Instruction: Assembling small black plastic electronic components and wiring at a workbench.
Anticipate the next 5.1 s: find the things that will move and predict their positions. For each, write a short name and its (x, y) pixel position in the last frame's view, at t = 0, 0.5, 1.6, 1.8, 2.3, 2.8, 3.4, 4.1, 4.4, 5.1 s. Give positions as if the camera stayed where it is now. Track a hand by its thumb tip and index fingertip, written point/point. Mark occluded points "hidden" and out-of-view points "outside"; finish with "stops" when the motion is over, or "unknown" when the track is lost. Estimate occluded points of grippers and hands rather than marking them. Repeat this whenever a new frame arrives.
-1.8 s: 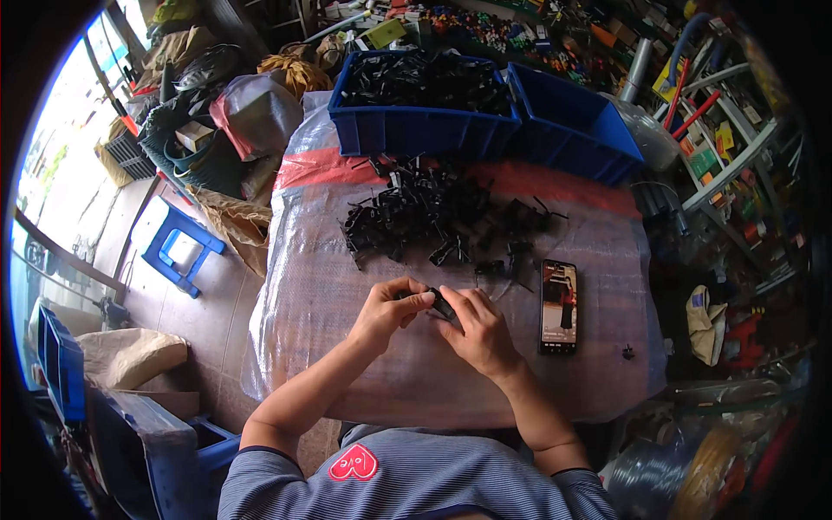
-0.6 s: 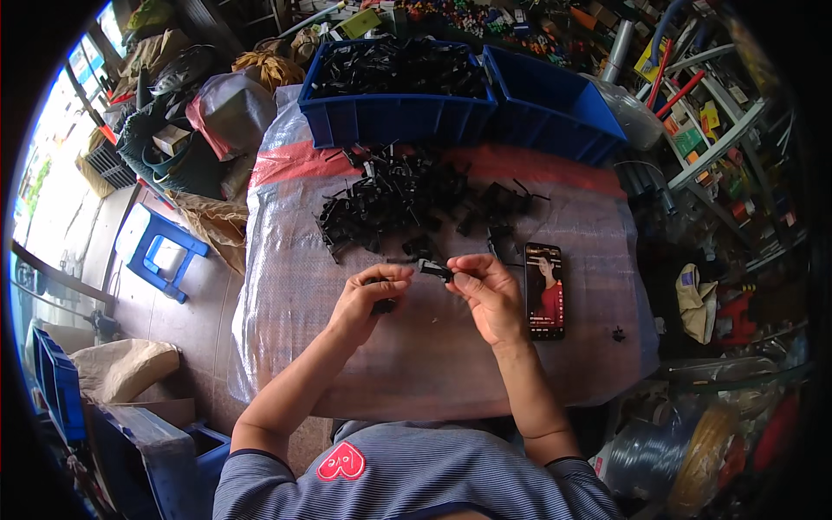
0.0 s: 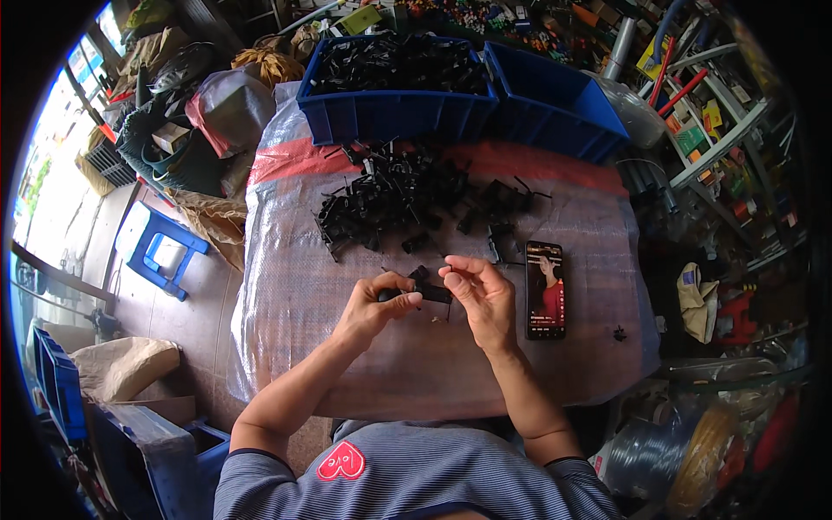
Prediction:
black wired component: (387, 296) (386, 305) (392, 304) (388, 302) (377, 297) (384, 306) (382, 293) (373, 302) (372, 300) (369, 297)
black wired component: (434, 294) (414, 292) (416, 294) hidden hidden hidden hidden hidden hidden hidden
black wired component: (419, 274) (419, 274) (419, 274) (411, 280) (444, 263) (429, 281) (424, 291) (409, 283) (416, 297) (394, 276)
left hand: (420, 300)/(414, 295) (417, 308)/(412, 289) (422, 303)/(414, 301) (390, 271)/(387, 275) (393, 277)/(397, 258) (416, 303)/(411, 283) (414, 296)/(409, 290) (399, 277)/(397, 281) (411, 292)/(410, 299) (380, 266)/(382, 268)
right hand: (449, 280)/(446, 263) (428, 298)/(425, 288) (423, 310)/(420, 286) (425, 294)/(422, 259) (436, 279)/(438, 268) (457, 271)/(445, 276) (436, 285)/(436, 275) (417, 323)/(418, 285) (417, 308)/(419, 282) (485, 251)/(496, 239)

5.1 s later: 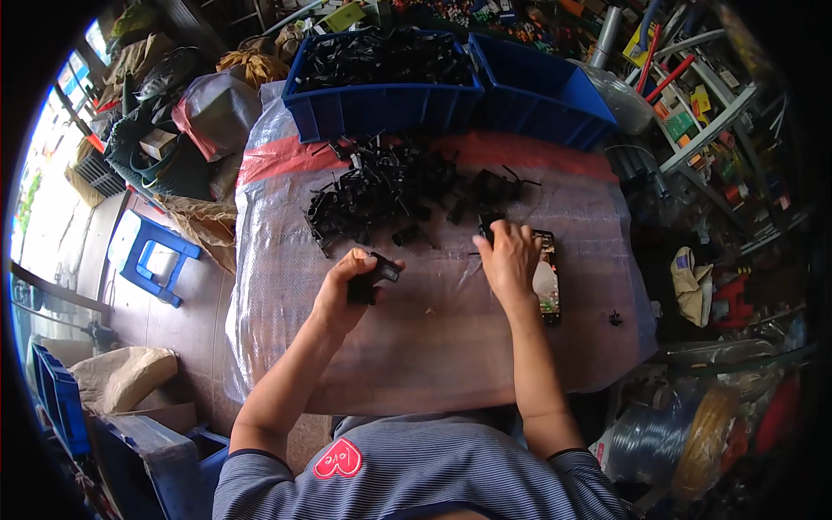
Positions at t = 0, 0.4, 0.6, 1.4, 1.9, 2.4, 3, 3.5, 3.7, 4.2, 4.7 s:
black wired component: (361, 291) (358, 258) (359, 137) hidden hidden hidden hidden hidden hidden hidden hidden
black wired component: (385, 269) (377, 246) hidden hidden hidden hidden hidden hidden hidden hidden hidden
black wired component: (490, 226) (438, 267) (427, 284) (424, 263) (424, 272) (422, 281) (406, 273) (405, 284) (404, 285) (355, 254) (380, 295)
black wired component: (406, 235) (406, 235) (406, 235) (406, 235) (406, 235) (406, 235) (406, 235) (406, 235) (406, 235) (401, 239) (417, 297)
left hand: (370, 260)/(373, 262) (347, 221)/(373, 222) (334, 97)/(356, 106) (409, 265)/(415, 256) (406, 270)/(409, 267) (417, 291)/(416, 275) (395, 273)/(396, 275) (408, 292)/(406, 285) (406, 291)/(405, 289) (344, 255)/(340, 247) (412, 299)/(409, 277)
right hand: (476, 241)/(486, 228) (442, 277)/(443, 262) (429, 292)/(430, 277) (430, 278)/(428, 259) (450, 261)/(451, 243) (434, 276)/(431, 275) (417, 306)/(415, 266) (417, 298)/(412, 278) (416, 299)/(410, 279) (409, 259)/(396, 245) (415, 273)/(423, 271)

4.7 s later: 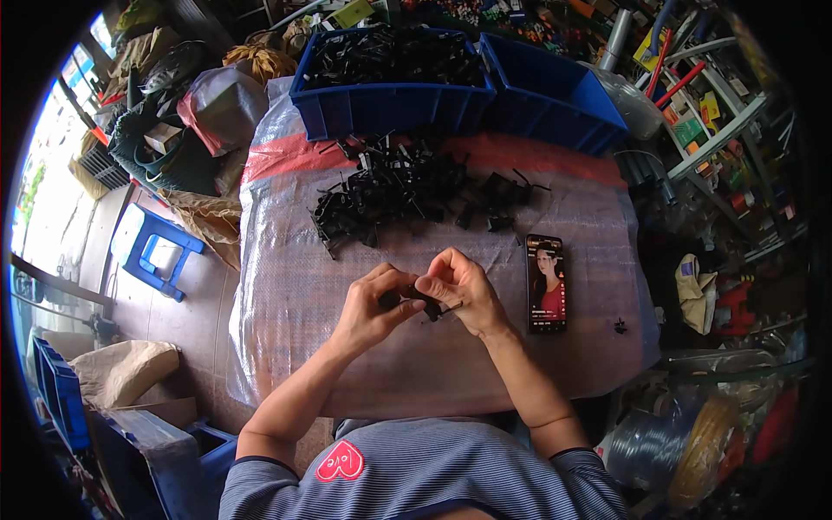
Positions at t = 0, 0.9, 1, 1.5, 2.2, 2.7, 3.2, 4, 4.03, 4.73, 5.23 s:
black wired component: (389, 300) (387, 307) (372, 289) (386, 302) (376, 296) (371, 283) (361, 288) (371, 298) (373, 299) (380, 292) (371, 292)
black wired component: (426, 303) (414, 293) (409, 282) (417, 295) hidden hidden hidden hidden hidden hidden hidden
black wired component: hidden hidden hidden hidden (448, 248) (412, 273) (391, 254) (403, 283) (403, 283) (416, 295) (397, 271)
left hand: (420, 304)/(417, 282) (415, 303)/(407, 289) (404, 288)/(397, 282) (414, 298)/(406, 294) (384, 275)/(388, 256) (404, 277)/(400, 278) (371, 261)/(376, 258) (406, 294)/(398, 279) (406, 295)/(398, 279) (409, 292)/(405, 290) (382, 270)/(376, 269)
right hand: (425, 278)/(432, 276) (427, 290)/(420, 288) (420, 300)/(414, 284) (420, 301)/(417, 277) (465, 246)/(454, 236) (431, 281)/(424, 264) (439, 255)/(443, 223) (415, 285)/(414, 280) (415, 284)/(414, 281) (417, 304)/(412, 272) (422, 301)/(419, 256)

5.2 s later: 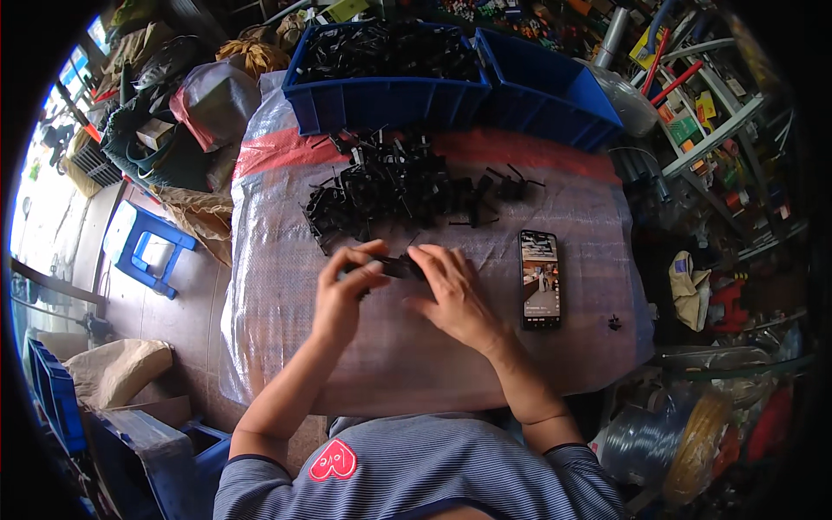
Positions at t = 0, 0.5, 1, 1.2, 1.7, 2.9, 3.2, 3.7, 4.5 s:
black wired component: (365, 287) (356, 287) (380, 307) (375, 305) (372, 285) (364, 299) (371, 287) (364, 288) hidden
black wired component: (415, 266) (408, 264) (408, 270) (403, 271) (416, 285) (399, 280) (408, 289) (398, 288) hidden
left hand: (376, 265)/(370, 265) (367, 263)/(368, 259) (396, 275)/(406, 269) (390, 273)/(396, 269) (405, 287)/(402, 273) (382, 270)/(378, 271) (398, 284)/(394, 285) (395, 283)/(388, 287) (307, 20)/(316, 28)
right hand: (416, 297)/(414, 251) (425, 274)/(415, 258) (407, 284)/(415, 258) (409, 287)/(417, 257) (442, 258)/(445, 243) (403, 307)/(400, 268) (410, 302)/(404, 269) (414, 296)/(409, 268) (445, 299)/(442, 283)

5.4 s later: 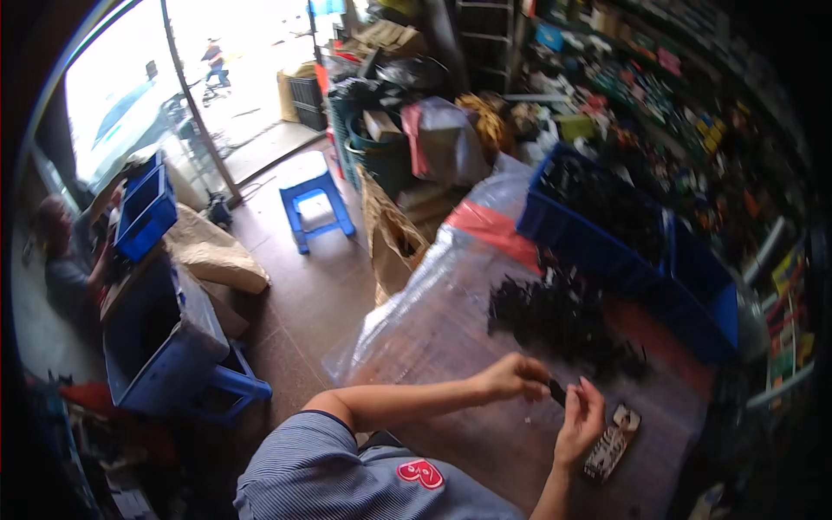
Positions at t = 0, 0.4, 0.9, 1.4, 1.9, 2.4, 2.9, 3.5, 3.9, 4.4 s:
black wired component: (556, 393) (538, 384) (535, 389) (529, 382) (506, 355) (511, 369) (510, 367) (508, 364) (508, 374) (484, 320)
black wired component: hidden hidden hidden hidden (546, 371) (541, 384) (533, 394) (532, 384) (529, 382) hidden
left hand: (543, 390)/(547, 382) (530, 391)/(538, 378) (527, 373)/(522, 376) (525, 382)/(522, 379) (519, 365)/(529, 351) (531, 381)/(530, 377) (532, 397)/(539, 388) (532, 373)/(527, 377) (528, 384)/(522, 381) (485, 298)/(484, 298)
right hand: (570, 396)/(578, 383) (549, 386)/(542, 386) (521, 401)/(542, 374) (525, 392)/(533, 376) (551, 381)/(555, 379) (557, 383)/(557, 376) (544, 393)/(542, 388) (527, 396)/(545, 372) (525, 389)/(534, 376) (522, 331)/(535, 316)

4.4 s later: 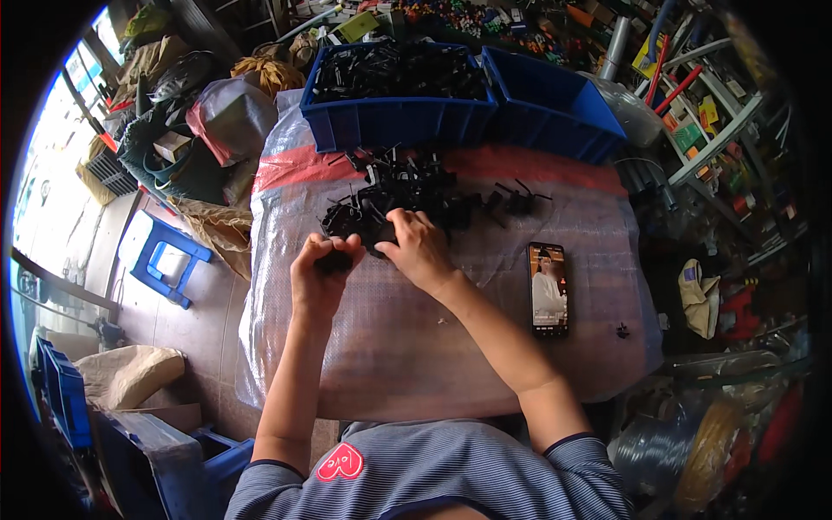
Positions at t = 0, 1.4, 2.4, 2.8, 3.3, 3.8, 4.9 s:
black wired component: (333, 261) (396, 304) (393, 291) (359, 270) (389, 281) (382, 280) (391, 297)
black wired component: (382, 246) (419, 289) (415, 281) hidden hidden hidden hidden
black wired component: hidden hidden hidden (421, 259) (429, 284) (425, 277) (428, 294)
left hand: (325, 239)/(324, 240) (421, 298)/(413, 285) (418, 287)/(410, 289) (357, 247)/(358, 243) (418, 290)/(416, 271) (414, 285)/(405, 277) (417, 290)/(416, 289)
right hand: (390, 243)/(393, 221) (432, 285)/(422, 282) (417, 299)/(418, 278) (437, 263)/(418, 250) (434, 293)/(424, 276) (446, 270)/(447, 254) (425, 304)/(427, 275)

